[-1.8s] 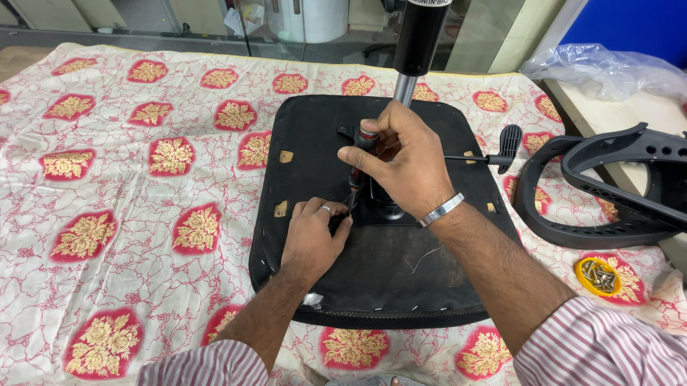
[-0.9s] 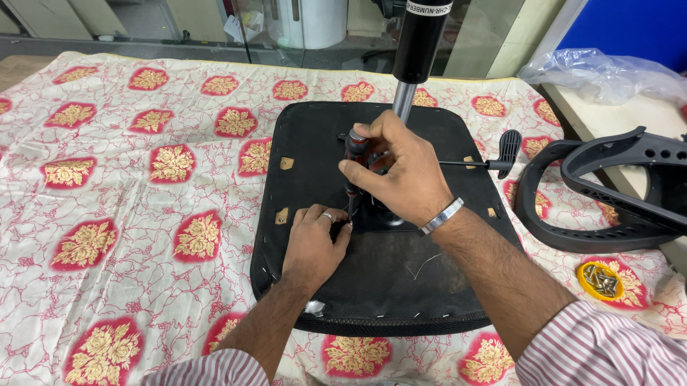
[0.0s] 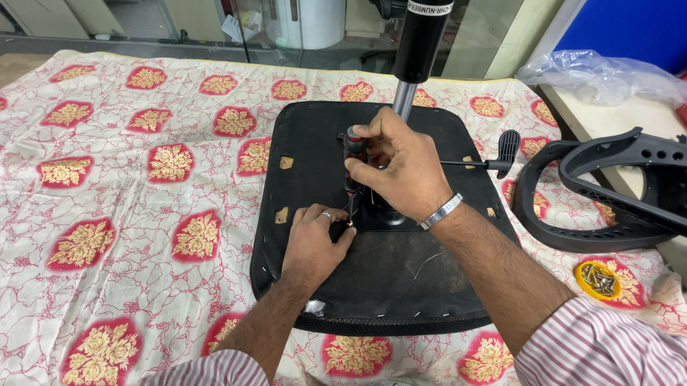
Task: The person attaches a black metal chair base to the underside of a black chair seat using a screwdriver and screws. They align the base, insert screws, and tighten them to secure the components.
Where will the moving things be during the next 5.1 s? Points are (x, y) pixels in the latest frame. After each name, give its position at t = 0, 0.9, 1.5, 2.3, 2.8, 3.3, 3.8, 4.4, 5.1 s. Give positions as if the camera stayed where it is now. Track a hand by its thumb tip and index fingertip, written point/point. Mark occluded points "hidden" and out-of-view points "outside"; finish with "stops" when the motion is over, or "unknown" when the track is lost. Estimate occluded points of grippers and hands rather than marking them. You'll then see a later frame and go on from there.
left hand: (350, 232)/(342, 218) (351, 231)/(342, 218) (350, 232)/(344, 219) (351, 213)/(349, 210) (356, 216)/(347, 216) (353, 216)/(348, 211) (350, 216)/(348, 212) (352, 219)/(346, 212) (354, 226)/(345, 214)
right hand: (347, 161)/(368, 143) (342, 162)/(368, 142) (352, 160)/(368, 136) (340, 169)/(353, 142) (344, 161)/(369, 143) (342, 163)/(368, 145) (347, 167)/(360, 143) (348, 163)/(373, 143) (347, 167)/(365, 144)

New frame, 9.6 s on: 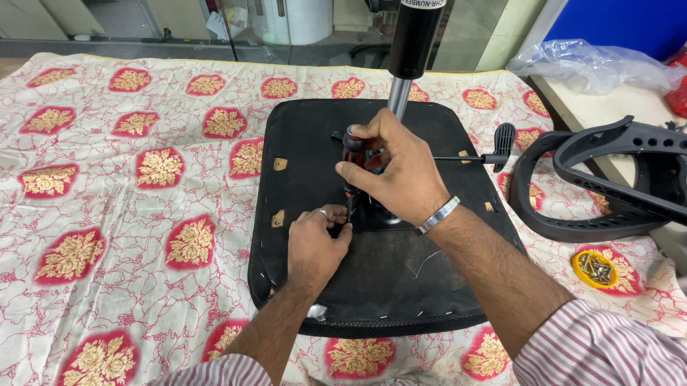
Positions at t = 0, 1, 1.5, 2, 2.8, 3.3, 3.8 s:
red and black screwdriver: (352, 168) (358, 170) (363, 169) (365, 172) (374, 177) (377, 178) (369, 176)
left hand: (348, 226)/(343, 215) (348, 227)/(346, 214) (333, 224)/(337, 205) (347, 228)/(344, 206) stops
right hand: (343, 168)/(367, 143) (347, 166)/(375, 148) (352, 165)/(378, 144) (360, 167)/(388, 141) (366, 177)/(390, 149) (365, 177)/(394, 150) (362, 175)/(387, 146)

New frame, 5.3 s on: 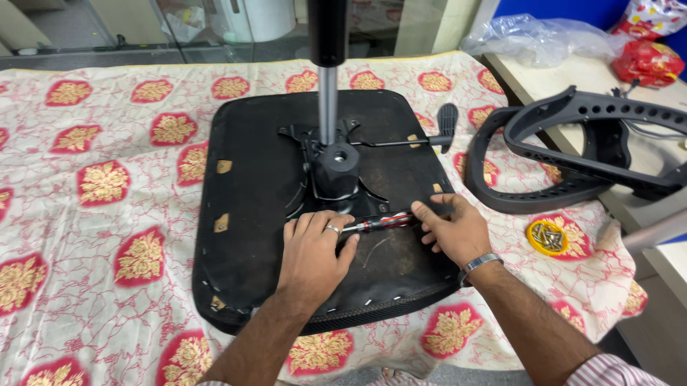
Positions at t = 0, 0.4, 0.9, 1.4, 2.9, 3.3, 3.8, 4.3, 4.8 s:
red and black screwdriver: (378, 223) (396, 221) stops
left hand: (354, 239)/(350, 221) (374, 241)/(367, 217) (369, 238)/(361, 219) (369, 235)/(364, 220) (377, 249)/(378, 234) (380, 246)/(379, 235) stops
right hand: (416, 206)/(433, 202) (555, 239)/(563, 240) (546, 234)/(547, 229) (562, 211)/(564, 212) (528, 245)/(527, 249) (565, 251)/(571, 250) (535, 236)/(549, 236) (532, 237)/(553, 239) (529, 199)/(527, 203)

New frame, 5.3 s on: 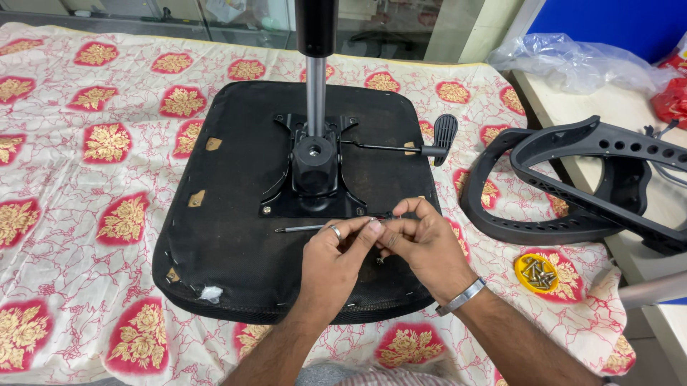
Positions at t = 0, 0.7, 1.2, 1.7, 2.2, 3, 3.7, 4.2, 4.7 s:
red and black screwdriver: (349, 222) (388, 203) (437, 172) (429, 165) (418, 162) (400, 159) (380, 152) stops
silver screw: (375, 220) (318, 200) (366, 205) (366, 206) (365, 205) (363, 205) (362, 204) (360, 207) (362, 210)
left hand: (376, 227)/(375, 221) (321, 205)/(318, 199) (368, 209)/(365, 200) (367, 209)/(363, 205) (365, 211)/(363, 202) (362, 211)/(361, 202) (360, 211)/(357, 200) (360, 212)/(356, 204) (360, 215)/(358, 207)
right hand: (383, 228)/(394, 214) (416, 203)/(417, 184) (450, 162)/(465, 140) (426, 167)/(454, 124) (417, 164)/(446, 120) (395, 162)/(423, 123) (375, 156)/(392, 111) (373, 148)/(397, 123) (377, 141)/(396, 128)

